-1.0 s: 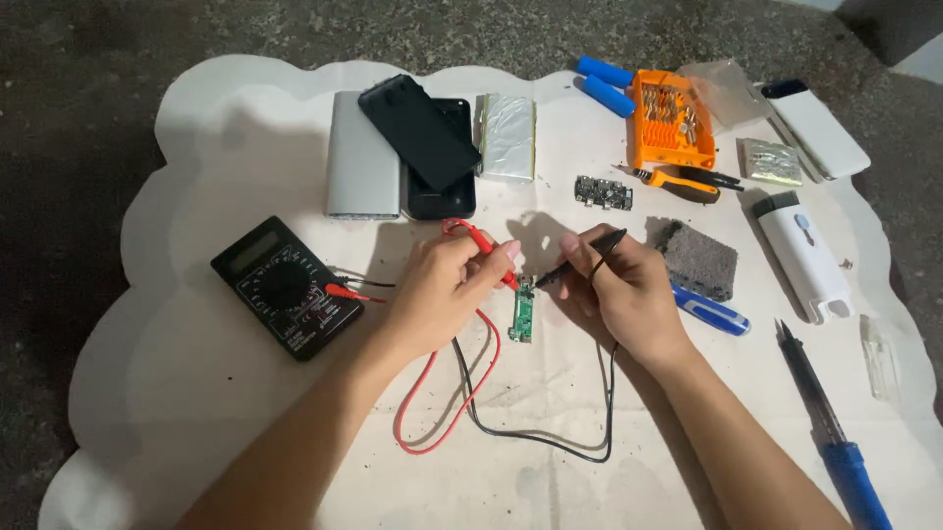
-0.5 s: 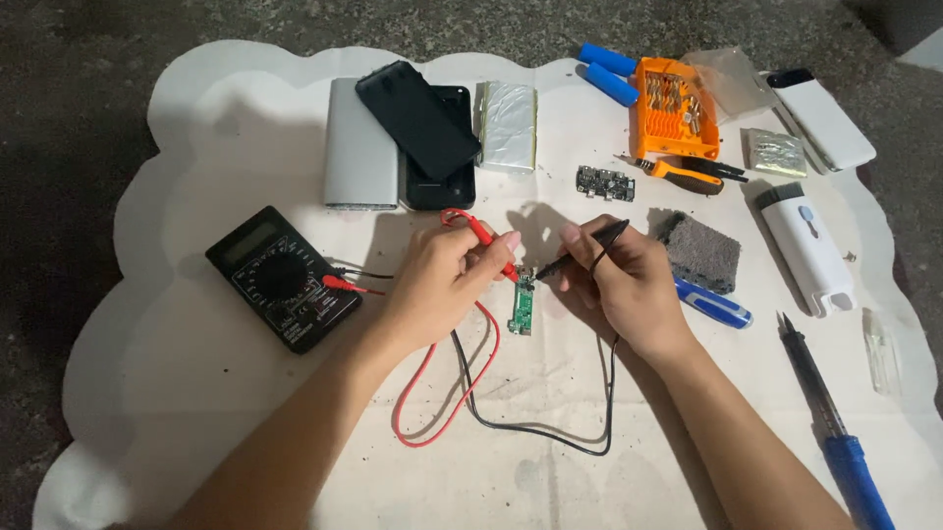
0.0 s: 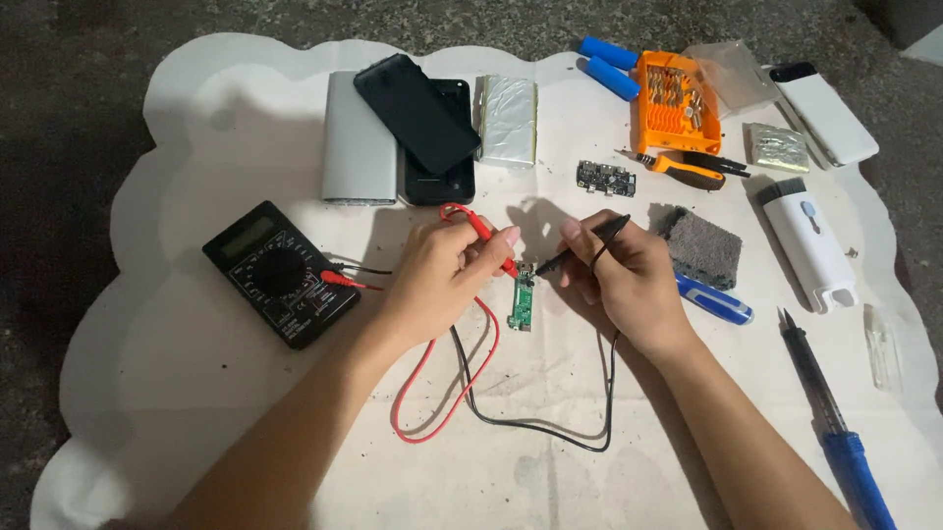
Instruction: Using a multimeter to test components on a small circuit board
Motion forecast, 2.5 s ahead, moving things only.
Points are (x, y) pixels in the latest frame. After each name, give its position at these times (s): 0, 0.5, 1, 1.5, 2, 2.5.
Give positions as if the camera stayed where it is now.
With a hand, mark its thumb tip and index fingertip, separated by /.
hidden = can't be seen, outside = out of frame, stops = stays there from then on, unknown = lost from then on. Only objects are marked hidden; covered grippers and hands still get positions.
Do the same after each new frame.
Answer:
left hand: (509, 235)/(499, 257) (512, 236)/(502, 258) (510, 238)/(500, 263) (522, 216)/(505, 250) (522, 242)/(512, 271) (520, 239)/(502, 265)
right hand: (567, 224)/(557, 250) (568, 226)/(559, 252) (571, 221)/(565, 243) (561, 220)/(555, 248) (564, 236)/(575, 270) (564, 240)/(574, 278)

